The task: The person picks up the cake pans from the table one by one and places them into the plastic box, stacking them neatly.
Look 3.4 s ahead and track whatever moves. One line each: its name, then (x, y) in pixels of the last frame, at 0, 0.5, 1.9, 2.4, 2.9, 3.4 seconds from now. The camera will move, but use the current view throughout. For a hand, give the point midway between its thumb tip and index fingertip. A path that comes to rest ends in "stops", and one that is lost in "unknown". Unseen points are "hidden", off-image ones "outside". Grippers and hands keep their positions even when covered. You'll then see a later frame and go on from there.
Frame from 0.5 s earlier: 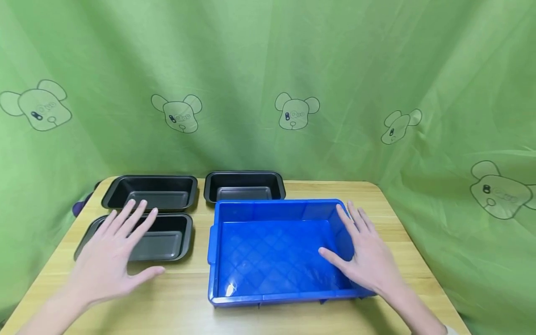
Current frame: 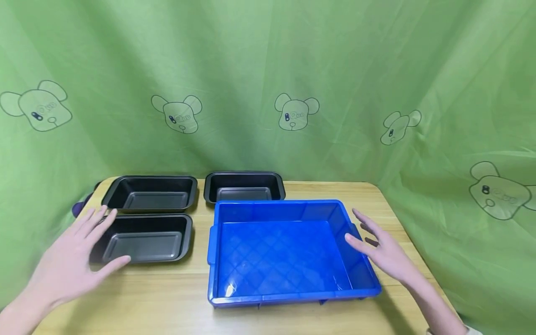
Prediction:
left hand: (139, 233) (108, 226) (109, 225) (110, 227) (107, 234) (102, 237)
right hand: (361, 220) (372, 219) (365, 230) stops

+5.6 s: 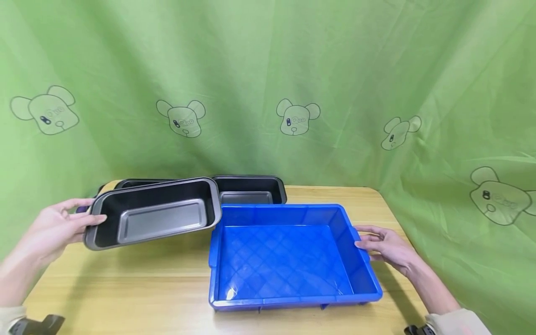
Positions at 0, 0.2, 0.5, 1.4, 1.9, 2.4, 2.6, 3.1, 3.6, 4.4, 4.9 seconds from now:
black metal loaf pan: hidden (169, 210) (193, 207) (255, 216) (274, 218) (288, 227) (291, 228) (295, 231) (297, 234) stops

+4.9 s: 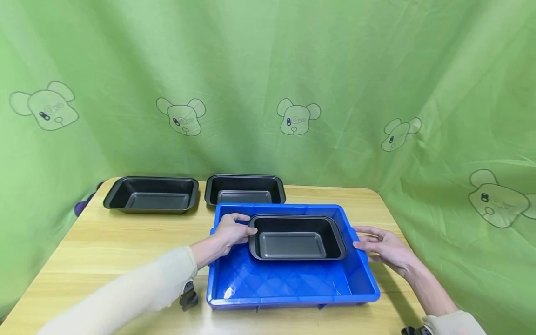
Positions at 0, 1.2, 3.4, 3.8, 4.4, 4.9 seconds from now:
left hand: (266, 222) (207, 188) unknown

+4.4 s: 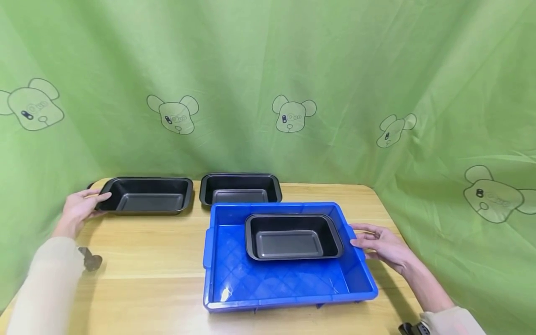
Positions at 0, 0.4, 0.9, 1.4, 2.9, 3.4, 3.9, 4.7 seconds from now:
black metal loaf pan: (147, 195) (143, 198) (142, 201) (141, 203) (134, 199) (137, 195) (149, 190) (170, 182)
left hand: (127, 192) (122, 196) (114, 202) (114, 207) (103, 209) (107, 204) unknown

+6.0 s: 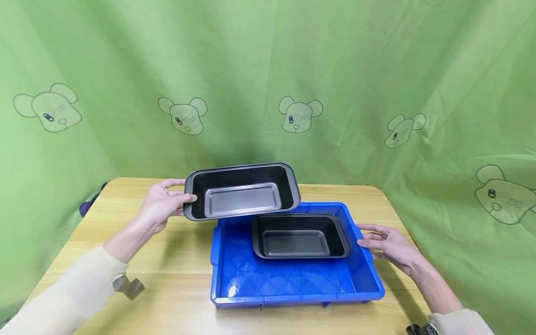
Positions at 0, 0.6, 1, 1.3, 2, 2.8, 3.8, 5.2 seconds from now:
black metal loaf pan: (241, 192) (264, 199) (276, 210) (285, 218) (293, 227) (298, 232) (299, 233) (299, 236)
left hand: (207, 190) (229, 193) (243, 204) (252, 210) (262, 217) (269, 220) (267, 223) (260, 212)

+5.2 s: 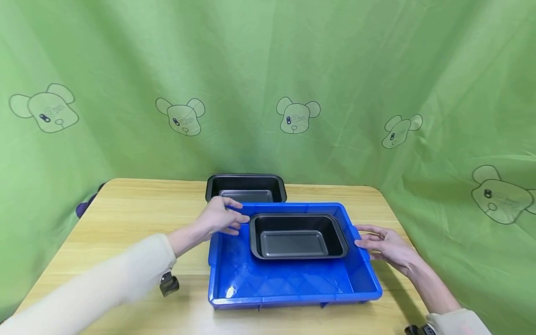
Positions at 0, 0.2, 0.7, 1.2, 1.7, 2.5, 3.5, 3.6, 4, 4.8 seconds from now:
left hand: (258, 212) (250, 203) (224, 185) (216, 188) (214, 186) (224, 186) (227, 187) (227, 187) (225, 187) (221, 182)

